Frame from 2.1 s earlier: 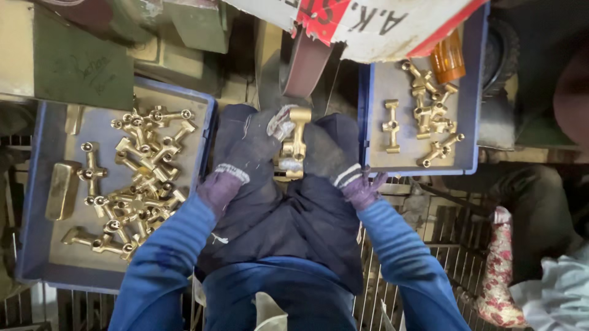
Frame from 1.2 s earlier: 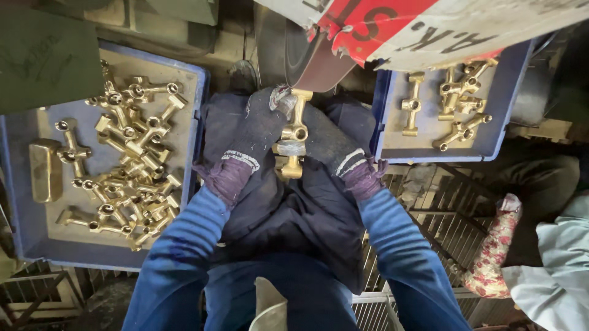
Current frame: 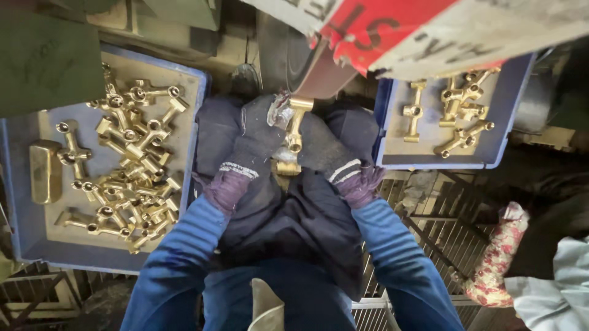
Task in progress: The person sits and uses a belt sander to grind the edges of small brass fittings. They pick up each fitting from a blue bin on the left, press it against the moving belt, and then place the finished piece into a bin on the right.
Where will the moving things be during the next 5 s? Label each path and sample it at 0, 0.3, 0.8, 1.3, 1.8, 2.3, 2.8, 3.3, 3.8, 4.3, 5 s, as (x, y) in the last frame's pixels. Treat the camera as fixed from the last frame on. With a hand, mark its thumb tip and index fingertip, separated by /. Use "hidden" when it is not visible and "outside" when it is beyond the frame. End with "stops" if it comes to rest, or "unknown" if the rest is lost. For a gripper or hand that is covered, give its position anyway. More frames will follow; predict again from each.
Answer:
brass cross-shaped fitting: (294, 138) (297, 112) (346, 196) (304, 203) (300, 175) (295, 138) (297, 132) (296, 138) (298, 119) (319, 209) (304, 183)
left hand: (291, 106)/(292, 93) (288, 83)/(286, 90) (287, 162)/(283, 133) (299, 193)/(302, 159) (294, 156)/(297, 123) (295, 109)/(290, 98) (294, 97)/(293, 96) (295, 99)/(295, 91) (295, 88)/(293, 95) (318, 234)/(321, 222) (296, 168)/(300, 140)
right hand: (276, 155)/(273, 113) (285, 115)/(283, 88) (319, 193)/(323, 151) (288, 228)/(296, 179) (286, 201)/(285, 156) (283, 154)/(280, 121) (290, 144)/(284, 110) (285, 155)/(281, 112) (298, 125)/(288, 105) (310, 199)/(317, 153) (287, 200)/(289, 168)

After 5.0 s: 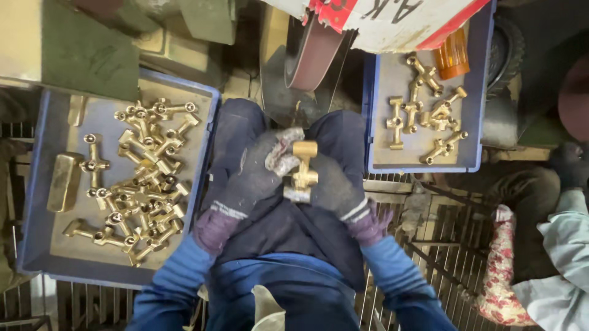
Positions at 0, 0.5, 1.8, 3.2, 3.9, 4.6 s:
brass cross-shaped fitting: (303, 174) (295, 138) (294, 131) (301, 156) (293, 146) (297, 133)
left hand: (296, 159)/(298, 133) (296, 109)/(290, 106) (291, 101)/(292, 106) (293, 139)/(289, 113) (292, 120)/(286, 109) (289, 107)/(290, 109)
right hand: (288, 193)/(289, 162) (285, 149)/(282, 127) (293, 134)/(287, 117) (288, 173)/(287, 146) (288, 155)/(285, 125) (296, 139)/(291, 122)

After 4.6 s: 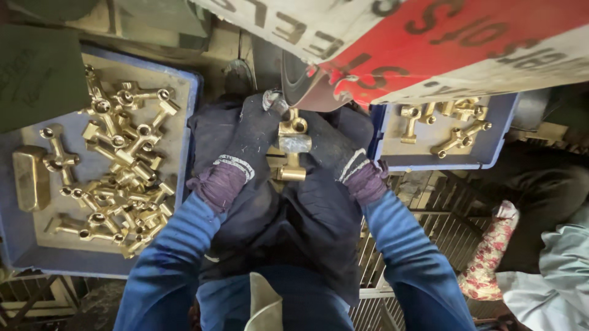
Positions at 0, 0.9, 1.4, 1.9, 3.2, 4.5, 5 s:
brass cross-shaped fitting: (294, 131) (287, 143) (307, 169) (321, 181) (305, 158) (329, 100) (335, 101)
left hand: (286, 101)/(287, 101) (286, 104)/(282, 101) (276, 162)/(266, 137) (278, 195)/(281, 163) (284, 126)/(286, 114) (324, 122)/(316, 115) (320, 110)/(319, 101)
right hand: (294, 139)/(288, 114) (280, 160)/(273, 117) (312, 145)/(291, 142) (302, 199)/(340, 162) (297, 182)/(290, 143) (348, 96)/(367, 68) (346, 104)/(364, 73)

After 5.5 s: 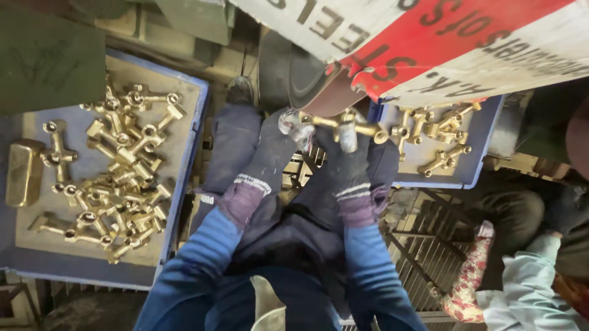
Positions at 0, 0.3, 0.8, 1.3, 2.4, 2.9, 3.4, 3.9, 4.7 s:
brass cross-shaped fitting: (344, 126) (339, 132) (342, 182) (349, 104) (335, 124) (315, 235) (338, 175) (345, 106) (343, 116)
left hand: (311, 125)/(310, 113) (310, 130)/(309, 114) (291, 178)/(305, 160) (318, 132)/(317, 126) (308, 123)/(306, 116) (291, 210)/(300, 184) (288, 192)/(291, 150) (314, 131)/(315, 119) (306, 122)/(308, 109)
right hand: (325, 143)/(342, 121) (314, 143)/(335, 123) (367, 168)/(351, 154) (358, 118)/(380, 90) (332, 128)/(332, 123) (325, 192)/(321, 170) (360, 160)/(348, 146) (349, 119)/(361, 92) (331, 137)/(340, 115)

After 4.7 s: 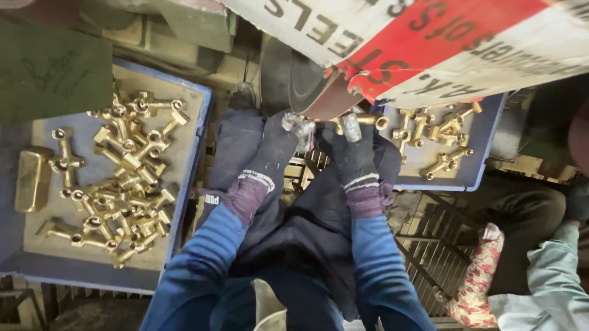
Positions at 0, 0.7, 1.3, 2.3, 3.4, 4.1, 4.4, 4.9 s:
brass cross-shaped fitting: (343, 120) (333, 181) (351, 112) (341, 129) (75, 157) (75, 157) hidden hidden
brass cross-shaped fitting: (445, 90) (445, 90) (445, 90) (445, 90) (445, 90) (445, 90) (453, 105) (469, 133)
left hand: (307, 126)/(309, 113) (291, 199)/(290, 162) (316, 139)/(315, 128) (310, 123)/(310, 113) (228, 211)/(215, 184) (222, 180)/(210, 157) (220, 176)/(206, 153) (215, 173)/(201, 148)
right hand: (332, 141)/(341, 119) (345, 185)/(345, 162) (351, 130)/(368, 112) (324, 139)/(340, 118) (287, 213)/(291, 195) (423, 100)/(440, 98) (406, 104)/(418, 98) (406, 99)/(416, 87)

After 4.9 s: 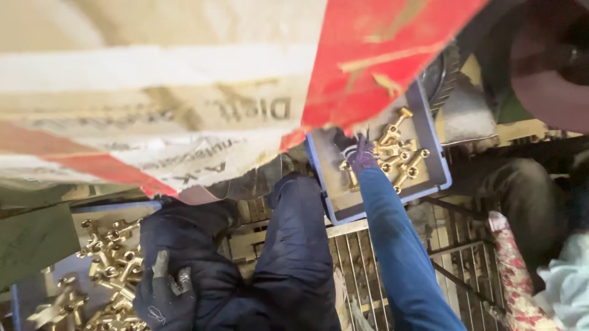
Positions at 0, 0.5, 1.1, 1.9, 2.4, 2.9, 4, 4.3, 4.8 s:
brass cross-shaped fitting: (382, 146) (401, 173) (260, 285) (240, 227) (241, 230) (243, 223) (240, 219) (251, 258) (274, 264)
left hand: (186, 268)/(162, 253) (180, 259)/(169, 244) (250, 279)/(242, 246) (234, 198)/(231, 190) (231, 202)/(228, 191) (228, 197)/(232, 197) (225, 187)/(222, 186) (227, 222)/(227, 206) (251, 269)/(230, 236)
right hand: (338, 133)/(343, 120) (405, 196)/(414, 164) (252, 313)/(247, 271) (223, 249)/(211, 219) (229, 241)/(219, 219) (233, 227)/(224, 213) (227, 224)/(220, 205) (251, 285)/(238, 246) (261, 289)/(265, 246)

